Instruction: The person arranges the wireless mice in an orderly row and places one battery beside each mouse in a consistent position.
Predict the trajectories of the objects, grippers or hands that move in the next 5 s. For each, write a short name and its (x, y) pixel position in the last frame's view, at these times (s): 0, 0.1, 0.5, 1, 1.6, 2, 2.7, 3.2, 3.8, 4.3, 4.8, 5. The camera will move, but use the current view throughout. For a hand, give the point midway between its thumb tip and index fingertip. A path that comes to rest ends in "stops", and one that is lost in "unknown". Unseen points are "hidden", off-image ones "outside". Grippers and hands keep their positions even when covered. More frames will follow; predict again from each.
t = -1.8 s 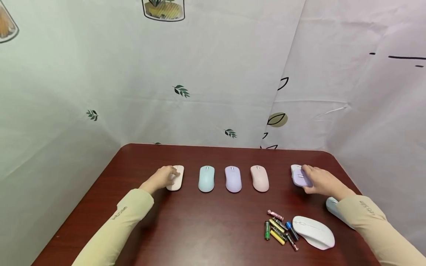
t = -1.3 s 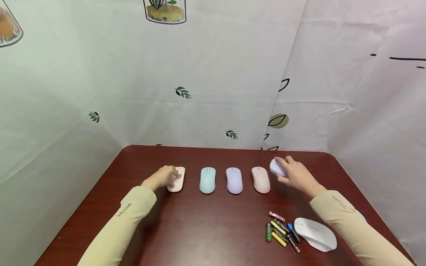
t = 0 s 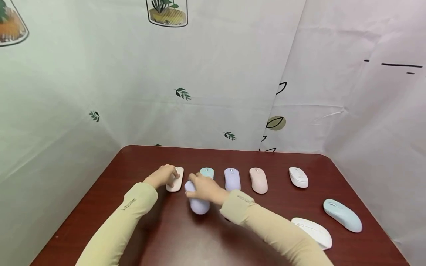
lavender wireless mouse: (197, 198) (191, 205) (172, 217) (165, 219) stops
left hand: (171, 185) (171, 184) (172, 183) (171, 183) (171, 183) (172, 183) (174, 181) (174, 190) (170, 204) (166, 220) (163, 223) (162, 223)
right hand: (184, 190) (177, 196) (159, 202) (155, 201) (154, 206) (156, 200) (184, 208) (215, 215) (256, 218) (290, 226) (303, 236) (301, 236)

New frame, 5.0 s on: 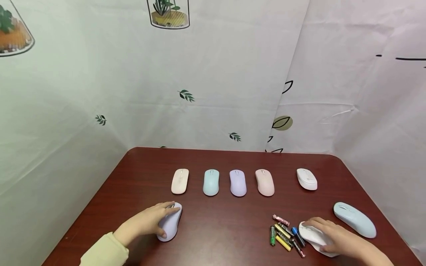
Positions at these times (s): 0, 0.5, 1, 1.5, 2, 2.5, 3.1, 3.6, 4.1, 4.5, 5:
large white mouse with thumb rest: (320, 239) (320, 238) (316, 233) (299, 219) (275, 211) (241, 209) (212, 208) (208, 217) (209, 223) stops
right hand: (310, 241) (306, 239) (303, 230) (286, 210) (262, 201) (228, 201) (201, 199) (197, 208) (198, 216) (198, 218) (196, 213)

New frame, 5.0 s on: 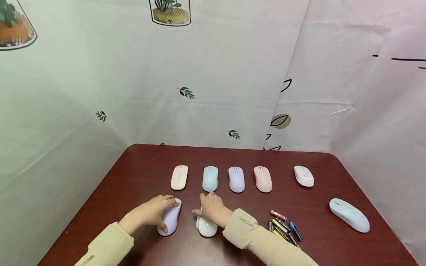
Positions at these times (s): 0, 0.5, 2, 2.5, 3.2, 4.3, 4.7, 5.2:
light blue wireless mouse: (349, 215) (349, 215) (349, 215) (348, 215) (347, 216) (337, 211) (316, 204) (288, 207)
left hand: (167, 222) (168, 222) (192, 208) (210, 203) (209, 226) stops
right hand: (195, 208) (201, 202) (333, 206) (334, 210) (330, 211) (323, 205) (303, 196) (275, 196)

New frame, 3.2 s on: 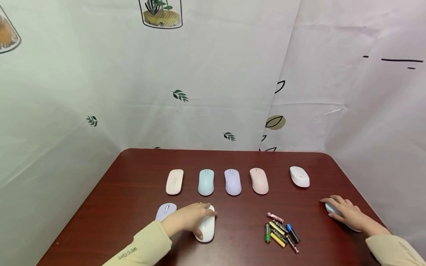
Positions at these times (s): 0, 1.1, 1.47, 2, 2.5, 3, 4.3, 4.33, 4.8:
light blue wireless mouse: (343, 216) (333, 212) (312, 206) (284, 210) (259, 213) (242, 220) (238, 223) stops
right hand: (326, 212) (319, 205) (299, 197) (272, 198) (248, 202) (230, 210) (224, 213) (224, 213) (229, 207)

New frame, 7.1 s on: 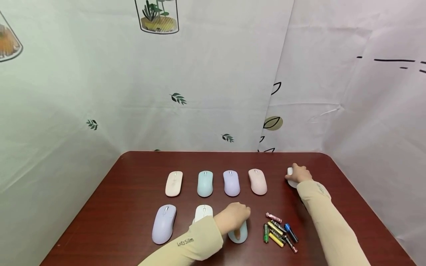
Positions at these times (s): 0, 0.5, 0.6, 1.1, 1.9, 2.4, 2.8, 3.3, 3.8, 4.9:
small white wireless mouse: (294, 177) (289, 180) (286, 181) (270, 190) (257, 208) (260, 211) (262, 212) (265, 214) stops
right hand: (291, 174) (285, 174) (282, 174) (262, 184) (246, 202) (250, 205) (252, 207) (254, 209) (254, 210) (256, 201)

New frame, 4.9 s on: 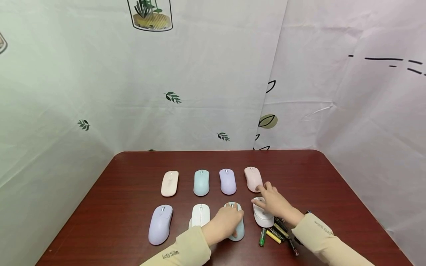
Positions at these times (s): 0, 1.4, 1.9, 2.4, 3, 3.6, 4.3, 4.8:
blue and black battery: hidden hidden hidden (317, 205) (284, 212) (283, 216) stops
left hand: (237, 229) (207, 212) (209, 214) (210, 215) (222, 218) (254, 232) (266, 243) (261, 243)

